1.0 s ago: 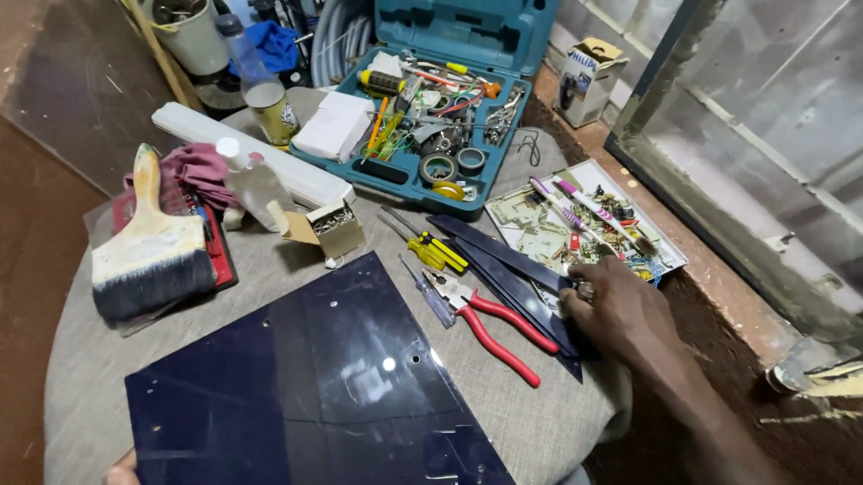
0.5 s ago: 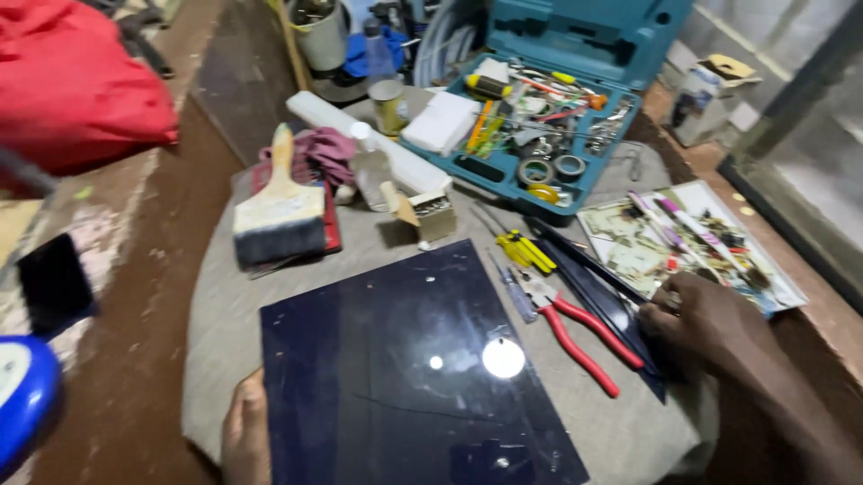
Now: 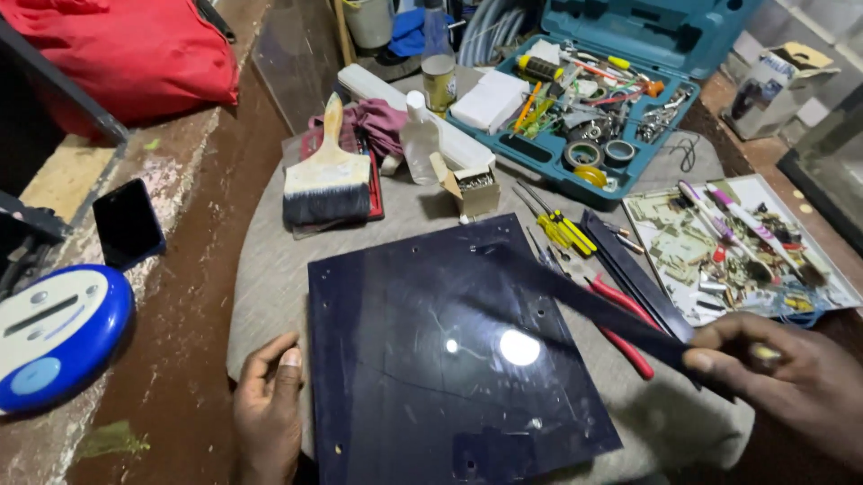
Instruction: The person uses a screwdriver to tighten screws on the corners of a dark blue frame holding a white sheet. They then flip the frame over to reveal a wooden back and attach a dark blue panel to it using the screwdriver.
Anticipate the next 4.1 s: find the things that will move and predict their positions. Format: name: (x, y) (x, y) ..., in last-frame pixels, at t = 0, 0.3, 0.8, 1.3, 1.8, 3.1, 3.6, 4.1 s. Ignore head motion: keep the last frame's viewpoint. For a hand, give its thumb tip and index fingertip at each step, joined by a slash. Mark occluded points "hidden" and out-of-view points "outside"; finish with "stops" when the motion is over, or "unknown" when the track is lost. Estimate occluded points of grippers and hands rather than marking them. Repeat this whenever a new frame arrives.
dark blue flat strip with mitred ends: (593, 307) (511, 388) (473, 412) (479, 417) (484, 446) (502, 451) (518, 449) (502, 447)
small screwdriver with yellowish handle end: (765, 356) (661, 374) (664, 371) (666, 426) (683, 443) hidden hidden hidden
left hand: (290, 354)/(293, 337) (314, 413)/(311, 379) (356, 455)/(354, 413) (363, 450)/(352, 440) outside/(342, 478) outside outside outside
right hand: (692, 358)/(693, 359) (604, 394)/(611, 400) (611, 372)/(593, 356) (607, 424)/(595, 398) (617, 430)/(608, 410) (639, 420)/(634, 398) (658, 416)/(655, 399) (641, 418)/(640, 398)

